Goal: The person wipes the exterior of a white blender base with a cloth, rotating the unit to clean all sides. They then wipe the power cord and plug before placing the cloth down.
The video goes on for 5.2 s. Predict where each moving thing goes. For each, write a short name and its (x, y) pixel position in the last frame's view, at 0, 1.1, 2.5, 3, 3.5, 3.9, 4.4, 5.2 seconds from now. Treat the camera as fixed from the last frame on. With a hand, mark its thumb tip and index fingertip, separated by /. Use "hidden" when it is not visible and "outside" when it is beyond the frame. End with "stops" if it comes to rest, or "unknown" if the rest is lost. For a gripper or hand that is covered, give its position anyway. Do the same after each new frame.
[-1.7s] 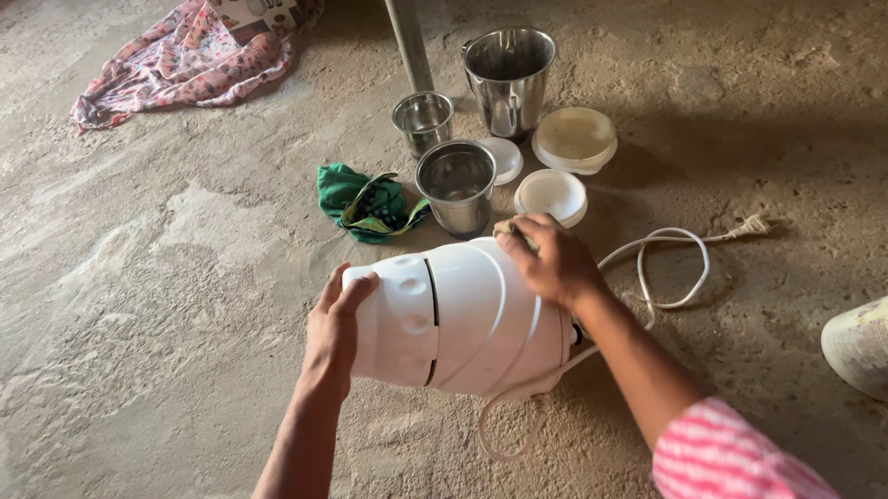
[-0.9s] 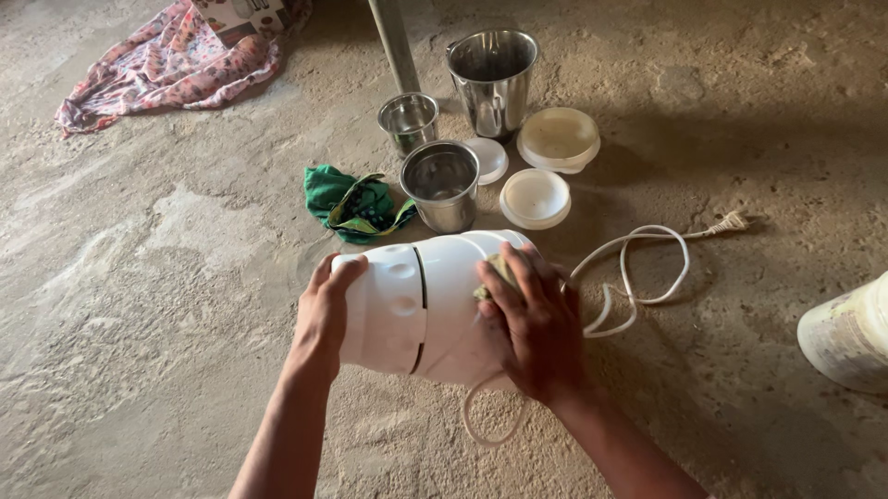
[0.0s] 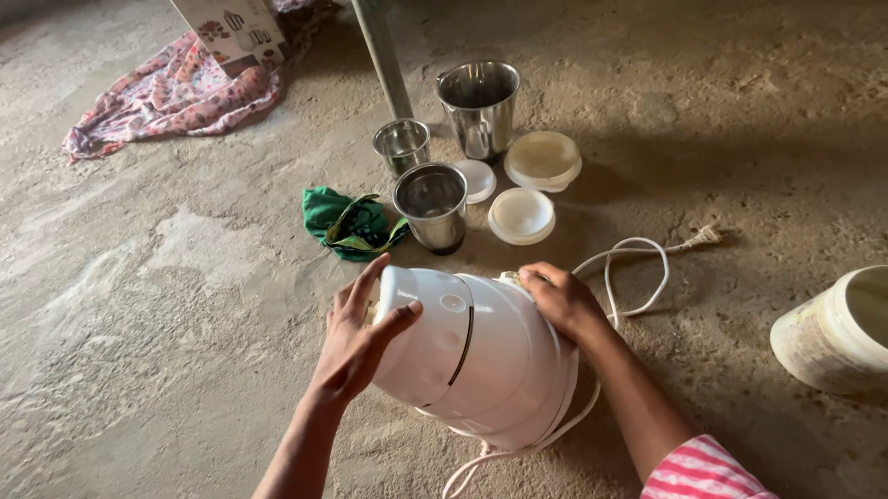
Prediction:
white blender base: (475, 353) (475, 303) (482, 298) (484, 300) (484, 302) (482, 302) (482, 302) (477, 293)
olive wiping cloth: (519, 279) (565, 266) (495, 266) (495, 268) (505, 286) (507, 289) (507, 299) (480, 309)
left hand: (416, 310)/(376, 254) (436, 333)/(383, 242) (458, 286)/(407, 218) (465, 289)/(414, 218) (463, 290)/(412, 219) (465, 289)/(415, 219) (464, 289)/(415, 220) (446, 276)/(391, 218)
right hand: (524, 271)/(522, 272) (556, 259)/(556, 243) (501, 277)/(491, 244) (483, 289)/(480, 271) (490, 286)/(510, 259) (496, 289)/(509, 268) (493, 299)/(506, 281) (471, 313)/(481, 298)

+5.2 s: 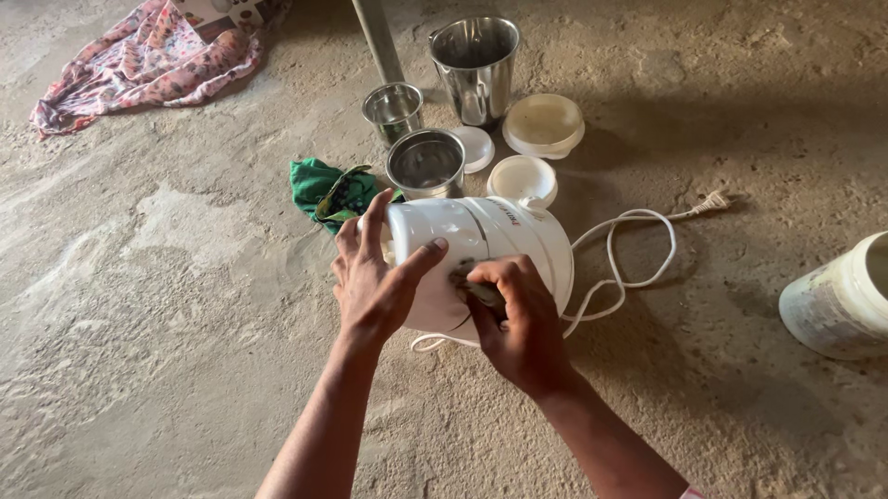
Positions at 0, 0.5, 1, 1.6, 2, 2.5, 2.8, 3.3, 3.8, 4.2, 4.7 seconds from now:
white blender base: (475, 270) (470, 267) (468, 265) (456, 260) (445, 259) (413, 282) (389, 308) (376, 322) (374, 328) (380, 321) (377, 319)
olive wiping cloth: (479, 287) (480, 202) (542, 248) (545, 235) (512, 218) (450, 215) (397, 242) (369, 263) (368, 284) (392, 302) (417, 299)
left hand: (442, 254)/(382, 193) (436, 256)/(378, 197) (428, 256)/(368, 200) (404, 245)/(345, 204) (393, 250)/(337, 212) (350, 290)/(300, 262) (320, 330)/(291, 318) (315, 346)/(290, 338) (414, 367)/(341, 286) stops
right hand: (469, 291)/(479, 276) (469, 198)/(469, 179) (545, 228)/(548, 210) (539, 236)/(540, 204) (502, 238)/(499, 201) (432, 235)/(433, 204) (380, 272)/(381, 239) (353, 293)/(349, 261) (358, 318)/(346, 286) (395, 333)/(367, 310) (425, 323)/(403, 296)

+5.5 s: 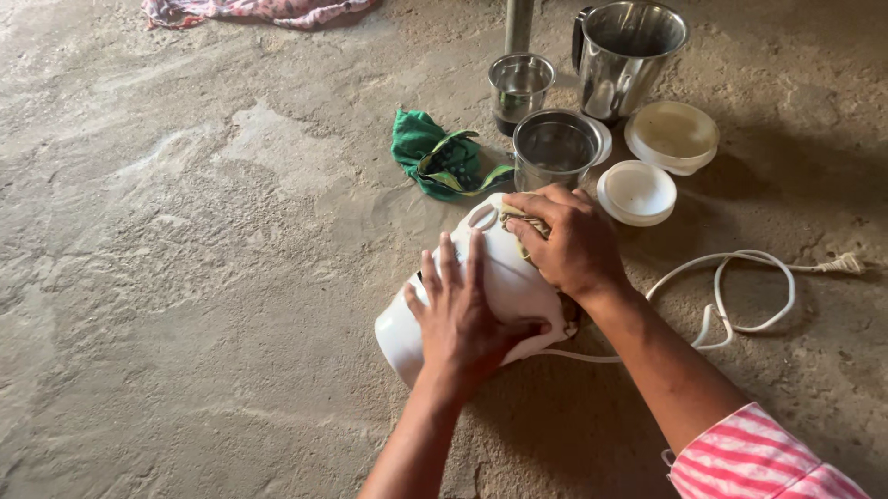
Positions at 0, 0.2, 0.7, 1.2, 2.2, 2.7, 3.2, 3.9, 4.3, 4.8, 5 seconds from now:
white blender base: (479, 294) (478, 289) (475, 286) (475, 282) (474, 280) (474, 280) (472, 282) (475, 303) (499, 292) (589, 282) (608, 281)
olive wiping cloth: (524, 227) (550, 244) (532, 209) (569, 263) (535, 206) (556, 243) (555, 264) (539, 254) (587, 261) (704, 303) (704, 314)
left hand: (551, 339)/(470, 231) (545, 333)/(473, 229) (542, 331)/(474, 226) (541, 332)/(475, 226) (538, 329)/(476, 224) (535, 329)/(471, 226) (533, 336)/(476, 228) (392, 285)/(398, 315) (435, 293)/(390, 277) (536, 243)/(482, 198) (561, 237)/(518, 189)
right hand: (510, 224)/(508, 200) (535, 258)/(530, 234) (520, 225)/(515, 209) (553, 275)/(546, 254) (520, 219)/(516, 204) (539, 255)/(534, 236) (541, 284)/(530, 263) (527, 262)/(522, 241) (583, 246)/(582, 225) (709, 293)/(712, 269) (705, 307)/(709, 282)

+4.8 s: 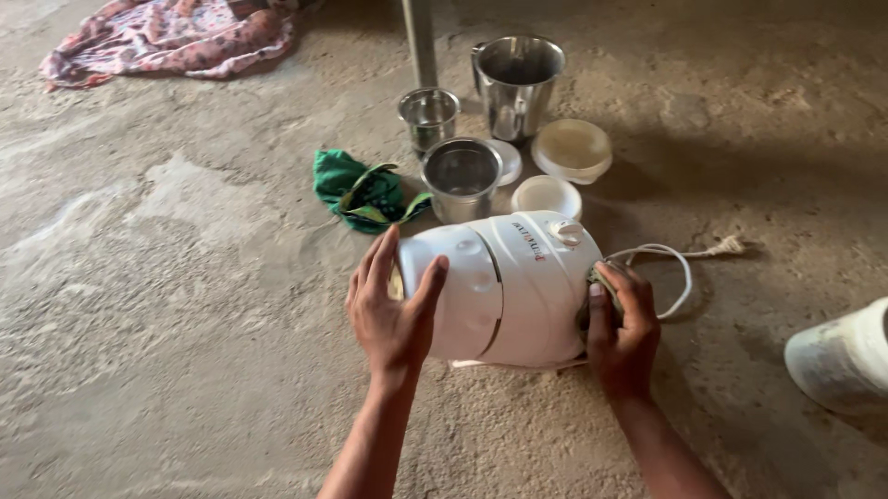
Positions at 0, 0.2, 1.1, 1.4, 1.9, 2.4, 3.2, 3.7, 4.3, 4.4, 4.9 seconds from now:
white blender base: (497, 291) (515, 288) (511, 279) (514, 282) (504, 279) (517, 291) (566, 302) (555, 284) (577, 300) (575, 298) (565, 291)
olive wiping cloth: (597, 297) (598, 306) (583, 289) (569, 255) (575, 297) (566, 243) (616, 276) (623, 276) (594, 227) (588, 227) (636, 242)
left hand: (443, 262)/(393, 227) (469, 254)/(427, 215) (469, 251)/(416, 210) (473, 260)/(424, 212) (457, 252)/(410, 214) (479, 281)/(433, 228) (527, 270)/(485, 214) (514, 255)/(471, 211) (535, 292)/(495, 238) (534, 287)/(492, 235) (528, 272)/(485, 222)
right hand: (599, 287)/(599, 266) (598, 300)/(598, 278) (591, 292)/(576, 271) (578, 251)/(564, 236) (583, 297)/(568, 278) (567, 245)/(560, 230) (626, 285)/(611, 273) (629, 285)/(613, 271) (587, 225)/(578, 215) (582, 229)/(573, 219) (579, 299)/(562, 281)

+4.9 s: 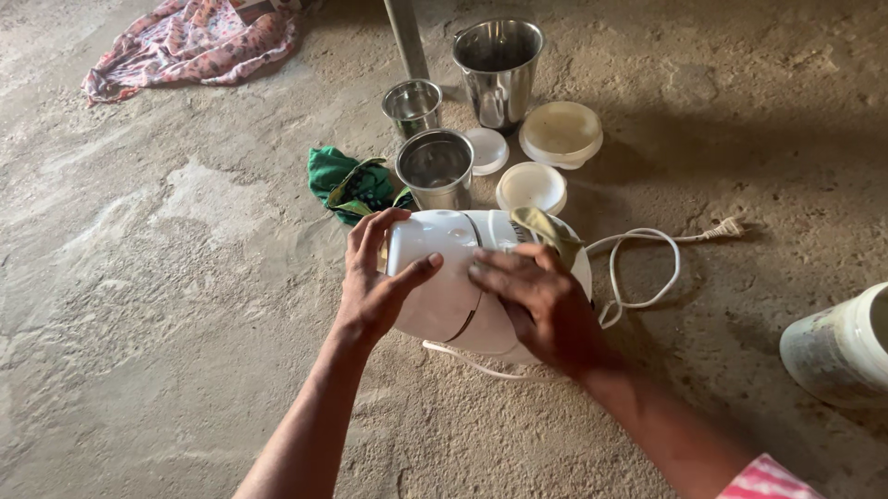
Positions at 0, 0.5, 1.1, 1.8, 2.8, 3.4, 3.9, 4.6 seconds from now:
white blender base: (483, 283) (495, 293) (486, 290) (463, 282) (457, 279) (469, 301) stops
olive wiping cloth: (547, 231) (523, 222) (567, 220) (566, 273) (561, 253) (567, 265) (578, 250) (560, 247)
left hand: (439, 264)/(406, 214) (449, 285)/(420, 231) (437, 282)/(401, 229) (407, 277)/(371, 229) (399, 279)/(360, 233) (437, 358)/(401, 256) (463, 366)/(440, 256) (471, 349)/(454, 256)
right hand: (489, 292)/(470, 273) (515, 213)/(505, 200) (602, 168)/(585, 150) (556, 285)/(546, 263) (555, 254)/(550, 240) (561, 267)/(555, 250) (577, 241)/(582, 221) (549, 240)/(559, 229)

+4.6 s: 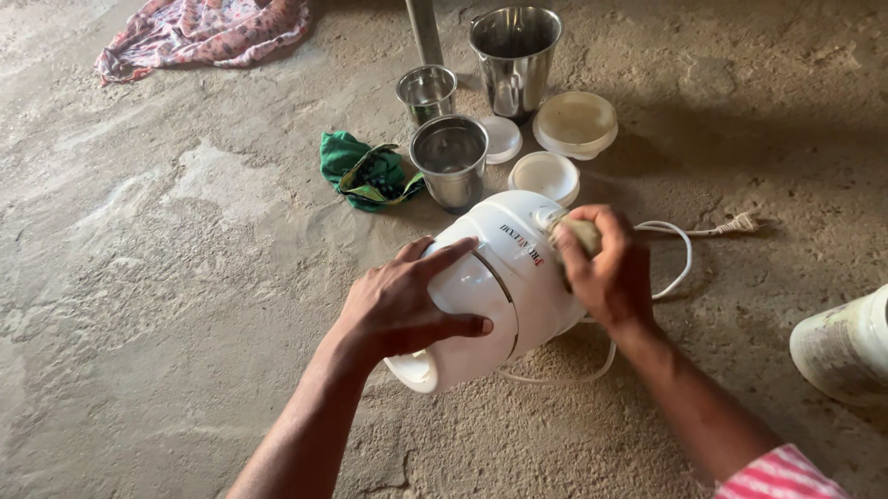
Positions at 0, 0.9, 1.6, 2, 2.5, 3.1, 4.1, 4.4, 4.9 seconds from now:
olive wiping cloth: (576, 238) (581, 230) (591, 233) (568, 223) (562, 204) (546, 180) (561, 199) (540, 220) (536, 211)
left hand: (484, 337)/(469, 244) (477, 338)/(461, 245) (470, 338)/(452, 244) (465, 341)/(453, 248) (457, 328)/(438, 242) (465, 333)/(440, 247) (469, 329)/(441, 245) (468, 327)/(440, 244) (472, 327)/(447, 240)
right hand: (564, 230)/(575, 220) (570, 218)/(571, 207) (597, 199)/(584, 201) (558, 248)/(548, 192) (559, 217)/(549, 188) (540, 195)/(540, 168) (550, 211)/(552, 184) (537, 230)/(529, 204) (510, 236)/(519, 211)

